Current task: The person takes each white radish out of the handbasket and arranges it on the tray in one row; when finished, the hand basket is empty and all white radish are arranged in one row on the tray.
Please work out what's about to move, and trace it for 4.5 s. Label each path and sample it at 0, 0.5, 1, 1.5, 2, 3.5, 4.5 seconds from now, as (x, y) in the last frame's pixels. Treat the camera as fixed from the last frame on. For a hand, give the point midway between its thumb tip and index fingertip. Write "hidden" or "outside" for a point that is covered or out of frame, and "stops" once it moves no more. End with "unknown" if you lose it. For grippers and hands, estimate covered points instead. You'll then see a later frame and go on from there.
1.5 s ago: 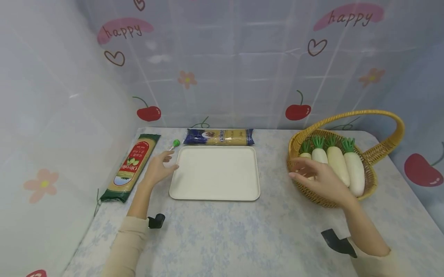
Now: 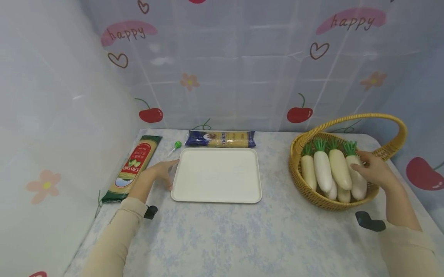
white radish with green top: (357, 175) (357, 175) (360, 170) (352, 168) (342, 188) (286, 210) (243, 183)
right hand: (357, 157) (358, 162) (362, 157) (358, 154) (350, 172) (288, 193) (243, 170)

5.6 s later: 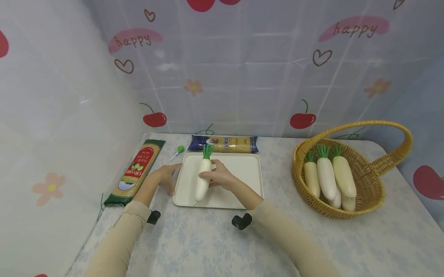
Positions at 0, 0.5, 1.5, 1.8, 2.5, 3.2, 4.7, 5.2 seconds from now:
white radish with green top: (203, 178) (193, 181) (189, 181) stops
right hand: (206, 168) (195, 172) (194, 171) (194, 171) (200, 175) (225, 178) (336, 168) (350, 159)

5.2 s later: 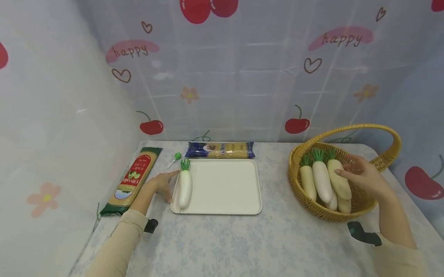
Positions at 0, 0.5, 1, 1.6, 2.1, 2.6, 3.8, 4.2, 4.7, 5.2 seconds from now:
cream radish with green top: (339, 178) (339, 179) (338, 179) (338, 179) (339, 179) (341, 174) (344, 193) (337, 199) (329, 205) (314, 210)
right hand: (343, 162) (339, 164) (337, 166) (336, 170) (336, 170) (343, 162) (346, 180) (340, 186) (332, 193) (315, 198)

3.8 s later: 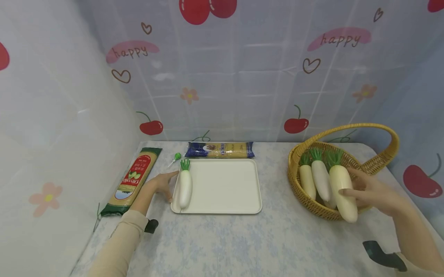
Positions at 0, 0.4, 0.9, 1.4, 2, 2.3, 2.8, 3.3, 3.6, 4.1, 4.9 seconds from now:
cream radish with green top: (343, 192) (336, 198) (328, 204) (313, 209) (286, 208) (274, 204) (255, 196) (239, 190) (231, 189) (222, 185) (210, 187)
right hand: (345, 179) (339, 185) (331, 192) (314, 197) (286, 195) (274, 193) (257, 187) (240, 181) (232, 179) (224, 176) (213, 180)

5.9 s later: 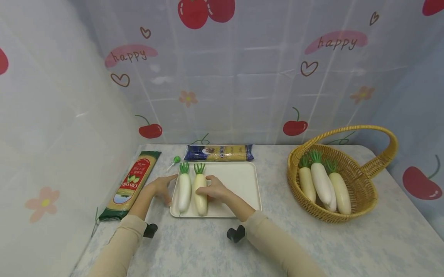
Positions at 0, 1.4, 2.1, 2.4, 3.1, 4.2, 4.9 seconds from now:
right hand: (203, 185) (200, 182) (203, 184) (210, 184) (238, 185) (295, 191) (331, 174)

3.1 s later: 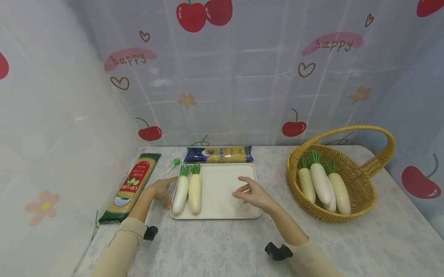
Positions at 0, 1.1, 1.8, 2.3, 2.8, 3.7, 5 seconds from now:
right hand: (237, 186) (294, 192) (330, 174) (334, 169) (332, 170) (322, 174) (321, 173)

